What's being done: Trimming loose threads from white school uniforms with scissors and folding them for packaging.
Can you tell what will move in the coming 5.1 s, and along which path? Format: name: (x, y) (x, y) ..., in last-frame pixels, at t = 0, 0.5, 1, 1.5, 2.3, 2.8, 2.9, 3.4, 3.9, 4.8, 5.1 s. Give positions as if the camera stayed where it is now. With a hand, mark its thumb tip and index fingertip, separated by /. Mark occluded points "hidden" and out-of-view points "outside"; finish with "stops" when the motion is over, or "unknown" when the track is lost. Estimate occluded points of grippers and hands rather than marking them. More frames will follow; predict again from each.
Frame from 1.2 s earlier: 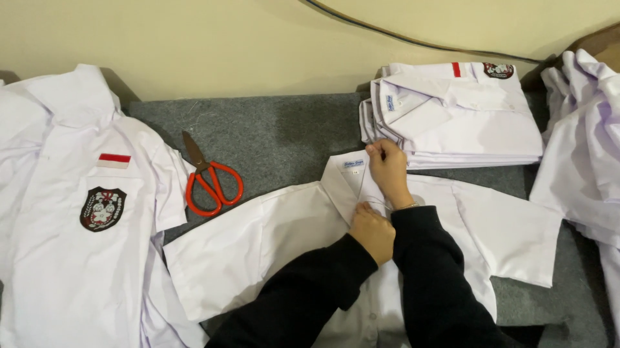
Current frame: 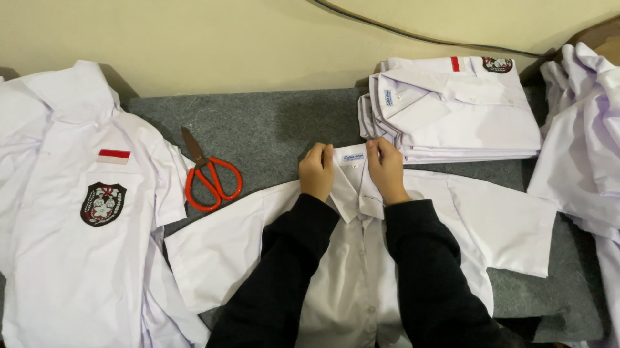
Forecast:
white short-sleeved uniform shirt: (362, 266) (362, 266) (362, 267) (363, 269) (360, 267) (360, 269) (360, 270) (361, 261) (361, 261) (362, 229) (362, 229)
left hand: (328, 147)/(329, 154) (344, 148)/(335, 154) (324, 142)/(331, 145) (333, 151)/(329, 154) (354, 190)/(351, 181) (357, 197)/(350, 186) (357, 193)/(350, 185) (314, 168)/(314, 160) (264, 198)/(255, 190) (291, 187)/(286, 168) (275, 331)/outside
right hand: (370, 141)/(368, 151) (352, 148)/(358, 149) (371, 139)/(361, 142) (368, 142)/(367, 148) (356, 206)/(360, 198) (358, 208)/(360, 200) (359, 208)/(359, 199) (399, 216)/(402, 188) (458, 180)/(468, 175) (457, 151)/(467, 127) (475, 301)/(484, 293)

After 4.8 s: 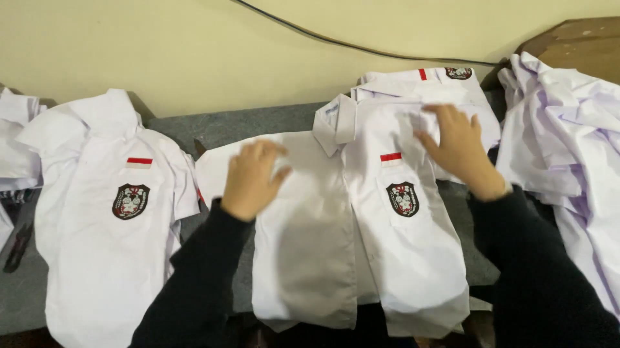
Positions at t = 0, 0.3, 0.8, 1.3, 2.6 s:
white short-sleeved uniform shirt: (351, 211) (351, 211) (350, 212) (351, 232) (353, 234)
left hand: (287, 170)/(282, 156) (279, 298)/(248, 315) (273, 329)/(265, 312) unknown
right hand: (418, 133)/(426, 115) (447, 259)/(456, 254) (459, 295)/(467, 293) (468, 310)/(484, 292) (375, 268)/(364, 244)

